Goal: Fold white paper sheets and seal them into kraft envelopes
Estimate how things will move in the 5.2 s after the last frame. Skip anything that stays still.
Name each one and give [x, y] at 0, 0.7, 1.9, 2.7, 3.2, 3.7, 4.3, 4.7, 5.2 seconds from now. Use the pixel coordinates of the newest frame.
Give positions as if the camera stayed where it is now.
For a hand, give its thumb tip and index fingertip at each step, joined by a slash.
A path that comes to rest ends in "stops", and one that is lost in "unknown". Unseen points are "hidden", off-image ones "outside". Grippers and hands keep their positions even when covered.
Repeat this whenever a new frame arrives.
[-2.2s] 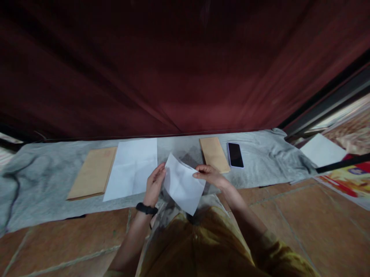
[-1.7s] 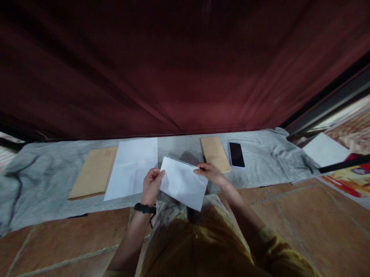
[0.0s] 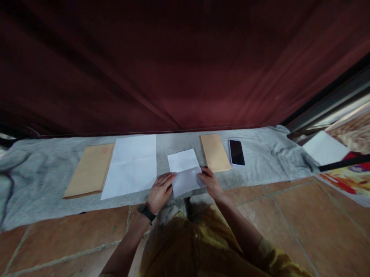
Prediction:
left hand: [171, 187]/[178, 176] [168, 191]/[179, 184] [172, 171]/[172, 174] [168, 176]/[168, 177] [168, 173]/[168, 177] [168, 173]/[167, 175] stops
right hand: [198, 173]/[200, 171] [204, 181]/[197, 176] [199, 169]/[201, 164] [195, 170]/[197, 165] [195, 170]/[197, 164] [195, 169]/[197, 164] [194, 168]/[193, 163] stops

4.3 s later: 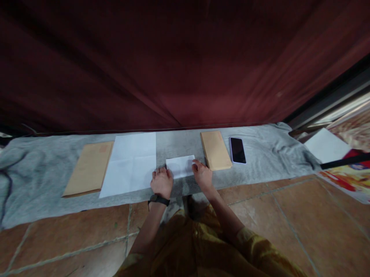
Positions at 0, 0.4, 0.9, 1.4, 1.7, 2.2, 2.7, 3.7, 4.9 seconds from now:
left hand: [167, 171]/[166, 173] [167, 171]/[165, 172] [167, 171]/[165, 172] [168, 170]/[166, 172] [168, 171]/[166, 172] [170, 173]/[172, 166] [175, 171]/[174, 165] [175, 173]/[175, 164] [180, 172]/[174, 163]
right hand: [194, 166]/[193, 162] [194, 166]/[193, 161] [194, 166]/[194, 162] [194, 166]/[193, 162] [194, 166]/[193, 162] [194, 167]/[193, 161] [194, 167]/[193, 161] [180, 173]/[180, 164] [192, 174]/[193, 163]

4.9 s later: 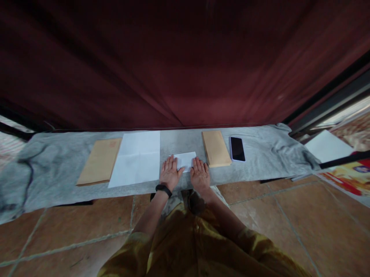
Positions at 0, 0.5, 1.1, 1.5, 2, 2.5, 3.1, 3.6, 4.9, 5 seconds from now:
left hand: [182, 168]/[176, 159] [174, 171]/[173, 161] [186, 181]/[178, 169] [184, 183]/[181, 171] [184, 182]/[179, 169] [181, 179]/[175, 168] [179, 168]/[175, 158] [178, 169]/[173, 160] [174, 167]/[169, 161] [174, 166]/[168, 160]
right hand: [193, 169]/[194, 159] [192, 169]/[194, 159] [193, 169]/[194, 159] [183, 169]/[182, 160] [183, 167]/[182, 158] [182, 170]/[185, 157] [183, 169]/[184, 158] [189, 169]/[186, 160] stops

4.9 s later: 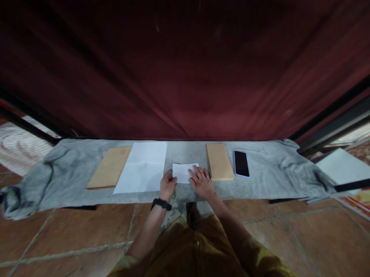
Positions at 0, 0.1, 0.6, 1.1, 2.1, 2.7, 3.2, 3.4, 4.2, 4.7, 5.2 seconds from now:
folded white paper sheet: [185, 173] [185, 172] [191, 162] [184, 167] stops
left hand: [177, 178]/[172, 172] [177, 177]/[172, 171] [176, 173]/[173, 171] [178, 175]/[177, 171] [175, 172]/[173, 163] [175, 173]/[176, 167] [188, 182]/[184, 171] [188, 184]/[180, 173] [186, 182]/[187, 171] [186, 182]/[191, 172] [187, 183]/[189, 175]
right hand: [192, 180]/[189, 171] [190, 181]/[189, 171] [195, 168]/[188, 166] [192, 177]/[187, 179] [189, 172]/[186, 166] [186, 173]/[187, 165] [188, 173]/[187, 165] [188, 173]/[187, 165] [189, 173]/[189, 164] [196, 174]/[197, 165] [185, 170]/[184, 163]

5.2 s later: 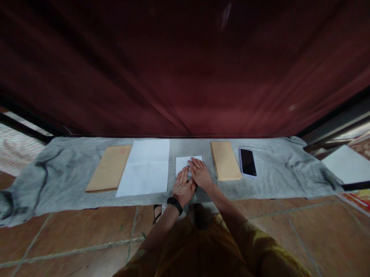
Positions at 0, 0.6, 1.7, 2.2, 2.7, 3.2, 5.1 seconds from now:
left hand: [193, 183]/[194, 175] [193, 183]/[194, 171] [192, 168]/[189, 159] [188, 167]/[181, 158] [189, 175]/[188, 164] [190, 175]/[187, 164] [180, 165]/[187, 164]
right hand: [190, 169]/[188, 162] [197, 167]/[196, 159] [198, 168]/[198, 159] [198, 167]/[198, 159] [199, 170]/[198, 162] [205, 172]/[204, 164] [202, 170]/[200, 166]

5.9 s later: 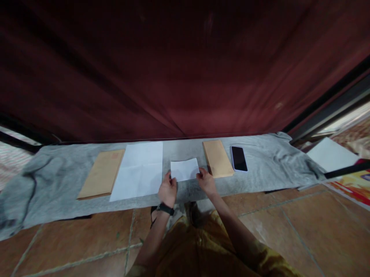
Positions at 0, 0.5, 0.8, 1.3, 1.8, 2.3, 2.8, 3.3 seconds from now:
left hand: [174, 179]/[170, 173] [174, 179]/[173, 175] [175, 178]/[174, 175] [179, 180]/[180, 175] [187, 191]/[187, 179] [184, 190]/[180, 177] [183, 181]/[180, 171] [185, 174]/[179, 165]
right hand: [199, 175]/[197, 170] [199, 177]/[199, 170] [199, 176]/[200, 171] [200, 176]/[201, 170] [182, 179]/[180, 171] [187, 178]/[189, 167] stops

